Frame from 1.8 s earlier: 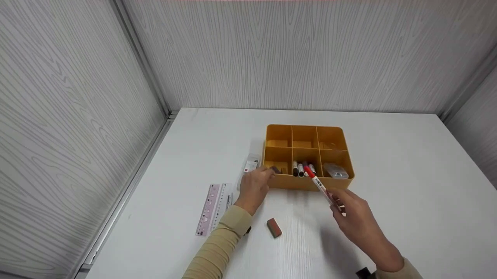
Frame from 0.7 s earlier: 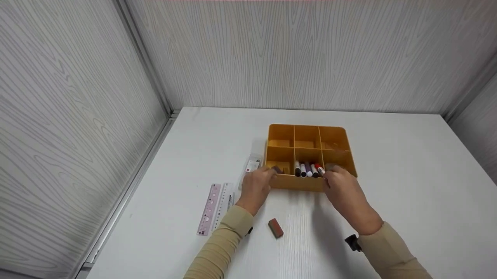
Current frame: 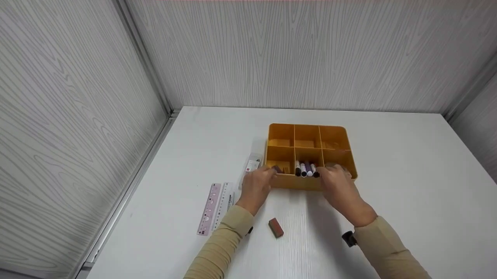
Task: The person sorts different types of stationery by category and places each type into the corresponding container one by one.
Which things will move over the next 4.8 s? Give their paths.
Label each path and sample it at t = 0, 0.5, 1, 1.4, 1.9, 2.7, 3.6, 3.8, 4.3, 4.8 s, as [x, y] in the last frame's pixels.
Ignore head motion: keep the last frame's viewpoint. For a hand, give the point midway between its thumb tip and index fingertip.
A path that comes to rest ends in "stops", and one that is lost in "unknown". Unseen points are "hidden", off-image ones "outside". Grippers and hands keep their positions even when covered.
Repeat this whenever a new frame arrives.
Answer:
left hand: [272, 171] [273, 170] [272, 171] [272, 171] [273, 171] [273, 171] [273, 166] [278, 180] [279, 224] [274, 224]
right hand: [317, 171] [319, 168] [320, 169] [345, 168] [344, 173] stops

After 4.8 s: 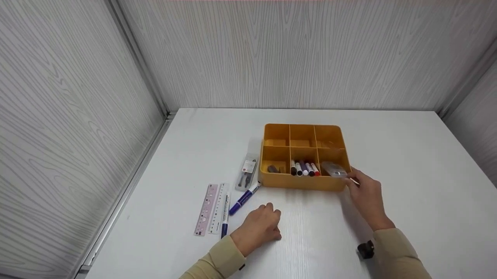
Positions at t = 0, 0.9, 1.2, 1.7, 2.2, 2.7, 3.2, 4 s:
left hand: [270, 224] [272, 226] [275, 216] [280, 178] [280, 165] [278, 168] [277, 164] [276, 157]

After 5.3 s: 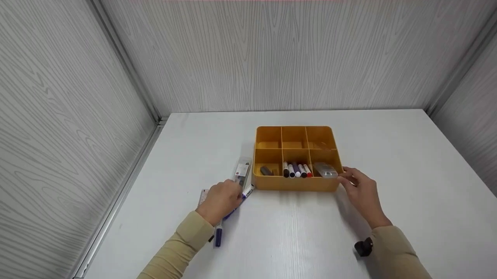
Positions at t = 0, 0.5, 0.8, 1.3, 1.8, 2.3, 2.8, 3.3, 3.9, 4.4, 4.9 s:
thick blue-purple marker: [242, 198] [241, 201] [244, 199] [245, 200] [244, 200] [239, 180] [257, 171] [280, 168] [288, 161] stops
left hand: [237, 194] [235, 201] [235, 199] [238, 202] [238, 203] [232, 186] [252, 177] [275, 171] [284, 163] [287, 162] [290, 160]

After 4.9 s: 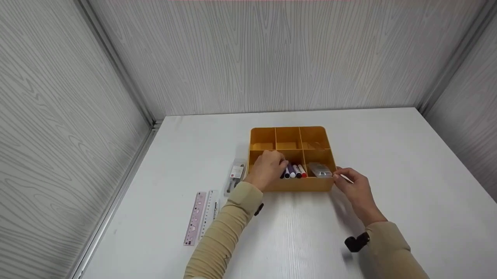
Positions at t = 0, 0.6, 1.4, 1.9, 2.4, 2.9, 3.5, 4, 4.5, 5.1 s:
clear plastic compass case: [235, 177] [235, 177] [235, 177] [235, 177] [236, 176] [233, 169] [246, 150] [278, 158] [306, 164] [317, 166]
left hand: [284, 161] [261, 152] [234, 171] [235, 182] [235, 182] [229, 170] [241, 152] [268, 155] [297, 161] [316, 165]

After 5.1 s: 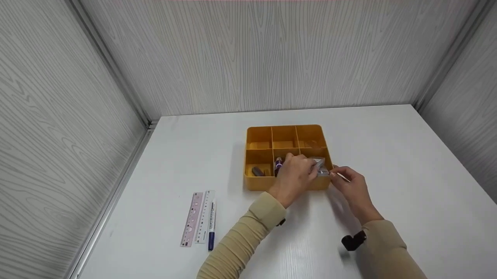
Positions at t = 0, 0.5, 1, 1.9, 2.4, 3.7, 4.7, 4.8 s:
left hand: [313, 163] [320, 164] [317, 163] [302, 157] [262, 158] [214, 213] [216, 213] [216, 210]

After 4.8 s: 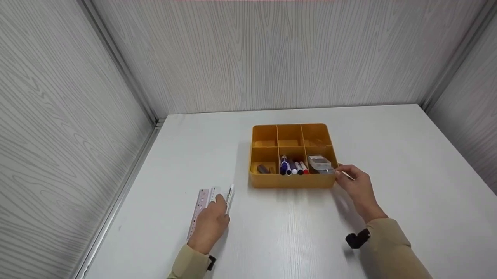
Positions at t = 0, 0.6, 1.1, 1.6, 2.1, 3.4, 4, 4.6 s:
white marker with blue cap: [227, 206] [235, 173] [260, 158] [283, 151] [296, 157] hidden [291, 164] [291, 164]
left hand: [222, 206] [236, 182] [255, 165] [278, 158] [290, 160] [296, 162] [283, 159] [255, 175]

